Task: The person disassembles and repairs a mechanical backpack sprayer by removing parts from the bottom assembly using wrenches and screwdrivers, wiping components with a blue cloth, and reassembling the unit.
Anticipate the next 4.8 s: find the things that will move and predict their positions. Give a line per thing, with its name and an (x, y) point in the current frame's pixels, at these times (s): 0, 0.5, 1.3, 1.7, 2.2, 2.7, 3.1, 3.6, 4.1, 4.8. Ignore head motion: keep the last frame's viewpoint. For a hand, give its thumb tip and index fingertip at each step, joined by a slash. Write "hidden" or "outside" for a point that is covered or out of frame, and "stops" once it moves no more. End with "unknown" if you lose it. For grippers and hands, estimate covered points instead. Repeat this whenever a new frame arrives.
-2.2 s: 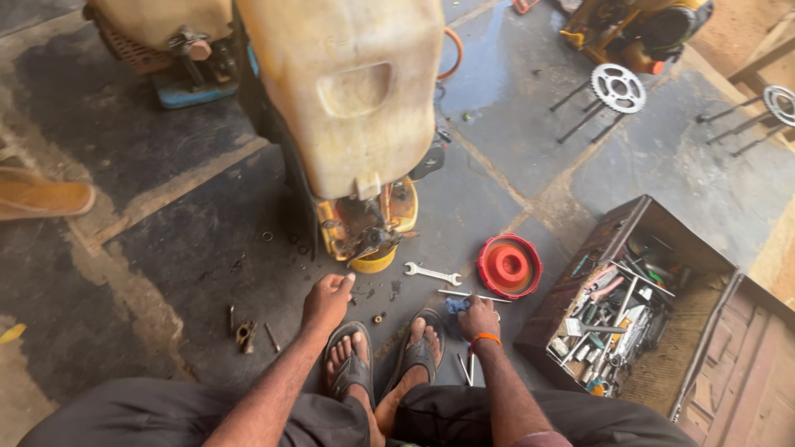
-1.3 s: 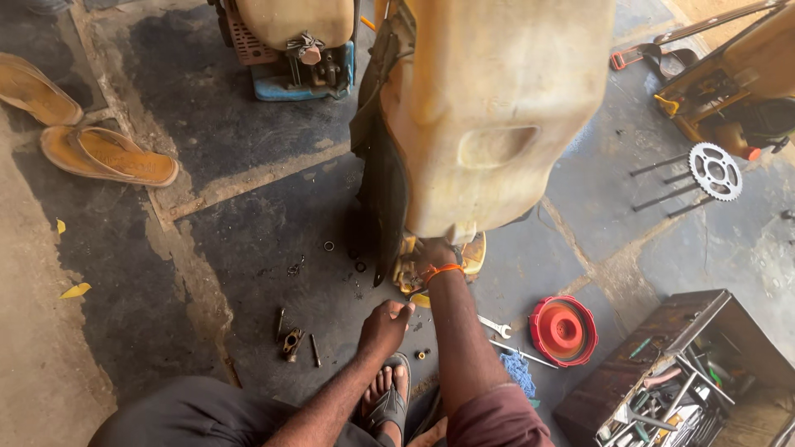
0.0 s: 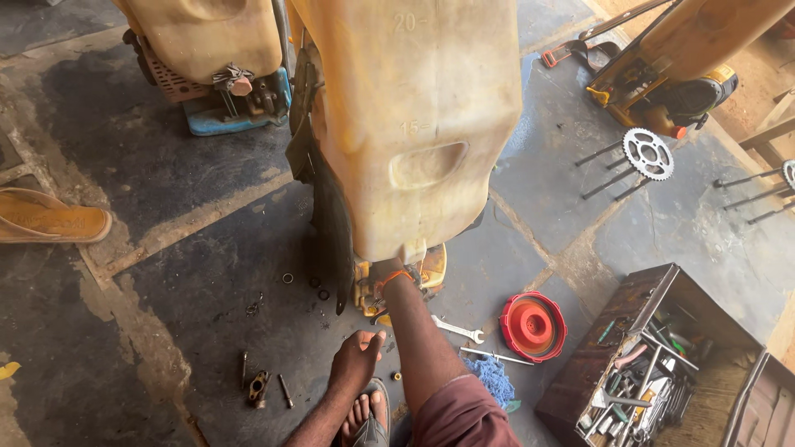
blue cloth: (492, 377) (492, 377) (492, 377) (492, 377) (492, 377) (492, 377) (477, 376) (475, 352) (430, 344) (425, 359)
left hand: (382, 332)/(374, 339) (378, 328)/(373, 333) (405, 349)/(409, 355) (411, 354)/(413, 345) (415, 348)/(413, 347) (431, 354)/(429, 354) (425, 350)/(425, 350) (360, 357)/(352, 361) (385, 356)/(389, 356) (410, 352)/(423, 354)
right hand: (368, 243)/(371, 231) (368, 260)/(374, 252) (408, 384)/(410, 369) (421, 374)/(418, 351) (439, 358)/(432, 353) (444, 351)/(439, 358) (469, 350)/(489, 343) (490, 360)/(490, 340) (435, 351)/(434, 330) (433, 378)/(433, 347)

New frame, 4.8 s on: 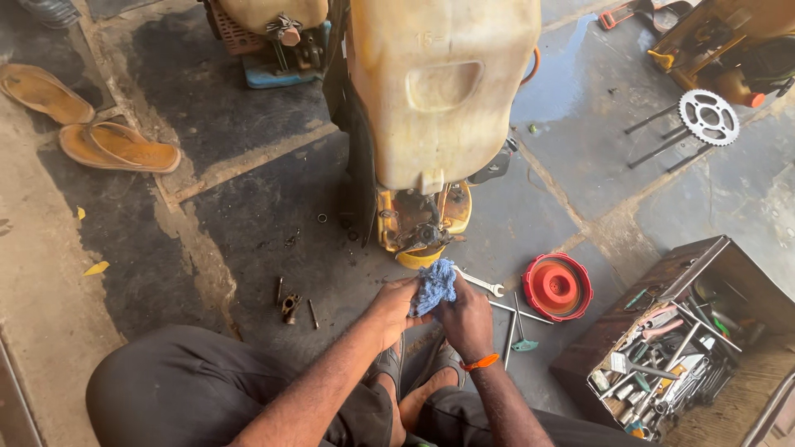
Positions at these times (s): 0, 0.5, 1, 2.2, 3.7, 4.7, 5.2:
blue cloth: (435, 286) (431, 288) (456, 283) (423, 284) (415, 294) (419, 289) (429, 280)
left hand: (422, 278)/(434, 283) (411, 282)/(417, 289) (363, 292)/(362, 294) (409, 279)/(424, 284) (403, 293)/(413, 295) (407, 289)/(414, 294) (416, 278)/(431, 287)
right hand: (439, 299)/(442, 273) (440, 300)/(436, 276) (456, 290)/(451, 274) (426, 300)/(423, 259) (415, 301)/(410, 277) (426, 315)/(422, 270) (424, 287)/(417, 270)

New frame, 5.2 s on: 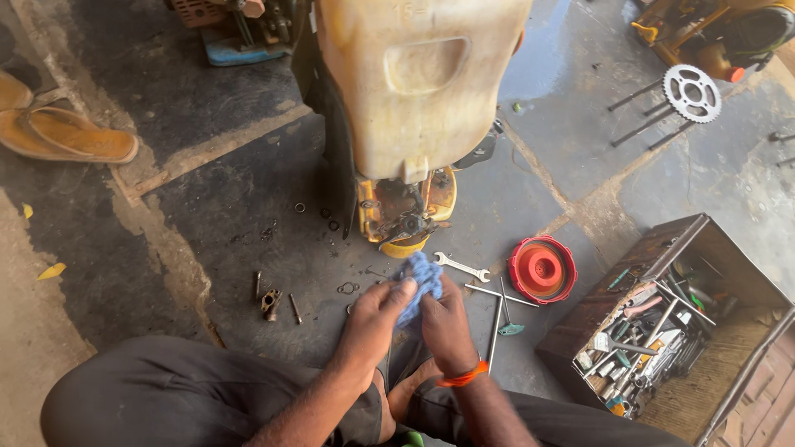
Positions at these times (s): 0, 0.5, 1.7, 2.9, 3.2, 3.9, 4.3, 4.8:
blue cloth: (419, 283) (429, 279) (409, 302) (422, 301) (417, 300) (456, 299) (485, 303) (430, 356)
small dark metal bushing: hidden hidden hidden hidden hidden (397, 281) (394, 276) (409, 302)
left hand: (405, 283)/(420, 290) (418, 293)/(417, 294) (394, 285)/(404, 279) (403, 307)/(401, 271) (407, 301)/(396, 286) (393, 271)/(405, 270) (387, 265)/(409, 271) (409, 310)/(405, 300)
right hand: (413, 289)/(405, 272) (431, 292)/(423, 269) (424, 319)/(404, 261) (428, 306)/(410, 286) (423, 301)/(409, 282) (461, 279)/(447, 261) (512, 267)/(476, 255) (434, 341)/(415, 326)

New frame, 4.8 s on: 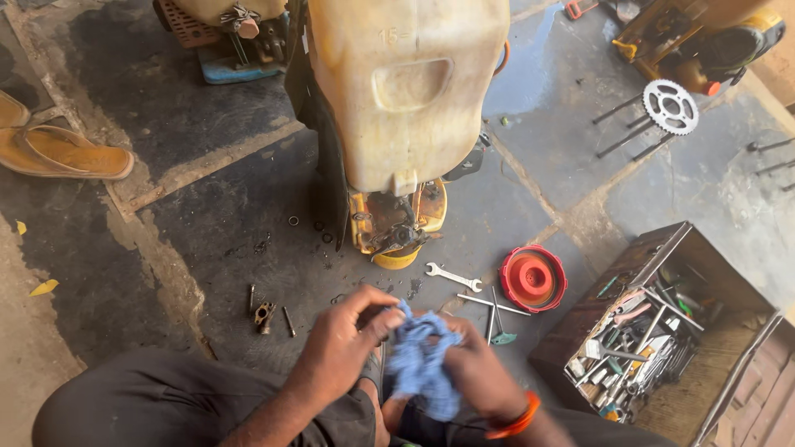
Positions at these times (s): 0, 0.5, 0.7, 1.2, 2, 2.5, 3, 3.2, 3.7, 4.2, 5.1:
blue cloth: (422, 360) (455, 379) (440, 365) (454, 373) (440, 382) (458, 368) (464, 369) (444, 361) (484, 346) (494, 335) (466, 285)
small dark metal bushing: (400, 308) (432, 319) (425, 330) (426, 323) (428, 330) (429, 327) (427, 320) (413, 305) (408, 293) (370, 289) (317, 284)
left hand: (399, 315)/(396, 306) (430, 332)/(436, 320) (424, 326)/(432, 339) (426, 334)/(429, 330) (425, 329)/(419, 344) (429, 343)/(428, 329) (430, 338)/(433, 319) (411, 305)/(420, 323) (401, 303)/(407, 293) (318, 286)/(316, 280) (437, 325)/(452, 321)
right hand: (426, 345)/(407, 331) (454, 363)/(434, 355) (459, 386)/(432, 343) (453, 375)/(436, 348) (455, 380)/(433, 348) (463, 357)/(437, 342) (462, 364)/(435, 345) (464, 375)/(437, 327) (486, 320)/(463, 311) (499, 311)/(483, 305) (463, 286)/(454, 265)

